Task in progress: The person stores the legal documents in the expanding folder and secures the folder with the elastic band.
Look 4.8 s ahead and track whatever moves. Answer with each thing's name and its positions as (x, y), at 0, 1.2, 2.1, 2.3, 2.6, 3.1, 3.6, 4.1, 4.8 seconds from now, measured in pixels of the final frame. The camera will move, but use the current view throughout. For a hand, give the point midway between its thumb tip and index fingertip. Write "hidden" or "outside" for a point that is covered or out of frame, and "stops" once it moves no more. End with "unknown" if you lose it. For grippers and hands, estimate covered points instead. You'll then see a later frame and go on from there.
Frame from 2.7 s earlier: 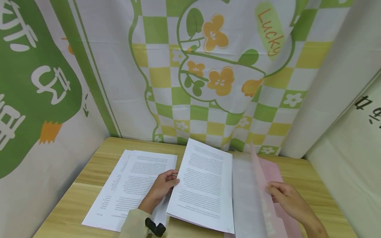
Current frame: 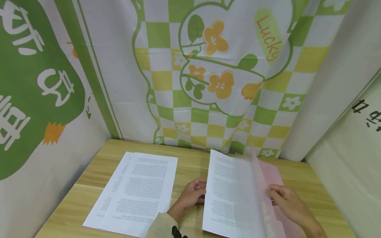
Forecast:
white printed document: (235, 194) (239, 197) stops
left hand: (211, 185) (216, 188) (225, 190) (226, 191) (227, 193) (227, 195) (227, 197) (228, 199) (221, 198)
right hand: (269, 191) (263, 191) stops

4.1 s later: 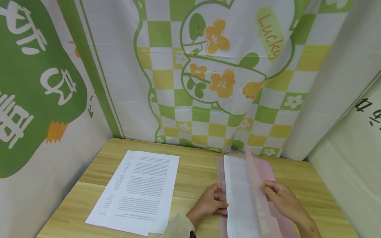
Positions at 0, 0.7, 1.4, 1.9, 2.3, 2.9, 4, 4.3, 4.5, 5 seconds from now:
left hand: (229, 197) (223, 197) (183, 182) (153, 178) (141, 178) (136, 182) (133, 186) (134, 187) (135, 186) (134, 182)

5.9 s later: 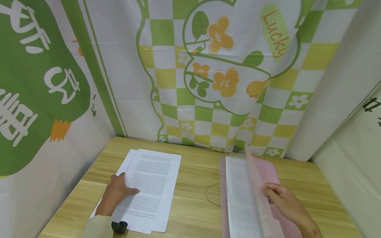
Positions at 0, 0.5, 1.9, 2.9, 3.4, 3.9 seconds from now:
white printed document: (147, 189) (147, 189) (153, 188) (166, 186) (181, 186) (194, 188)
left hand: (135, 181) (134, 181) (135, 179) (147, 177) (162, 176) (174, 178)

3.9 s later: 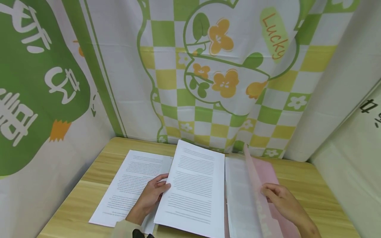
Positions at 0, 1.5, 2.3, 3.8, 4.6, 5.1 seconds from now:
white printed document: (194, 188) (205, 189) (207, 187) (227, 192) (234, 194) (239, 195)
left hand: (174, 179) (186, 174) (187, 171) (205, 181) (211, 183) (218, 186)

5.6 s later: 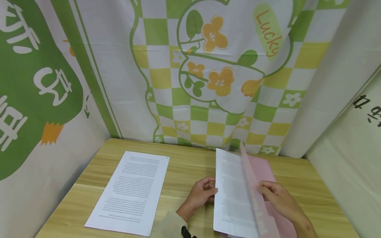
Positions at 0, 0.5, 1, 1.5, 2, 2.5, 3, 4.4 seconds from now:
left hand: (220, 185) (224, 186) (223, 186) (225, 185) (226, 187) (229, 187) (231, 188) (233, 190)

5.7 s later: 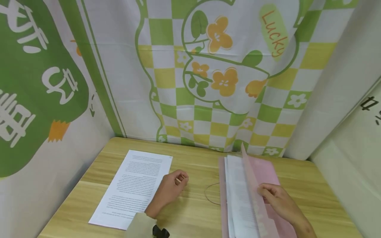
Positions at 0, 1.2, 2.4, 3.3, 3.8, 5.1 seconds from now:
white printed document: (133, 189) (133, 189) (139, 191) (137, 190) (138, 190) (157, 184)
left hand: (191, 177) (135, 179) (132, 188) (126, 185) (119, 182) (137, 180)

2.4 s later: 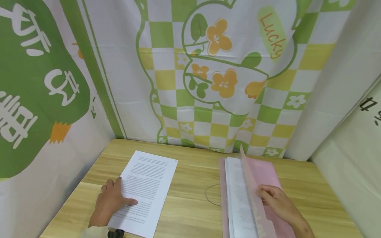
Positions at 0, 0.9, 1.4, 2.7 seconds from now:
white printed document: (139, 192) (138, 191) (139, 191) (157, 185)
left hand: (132, 189) (127, 186) (120, 183) (138, 181)

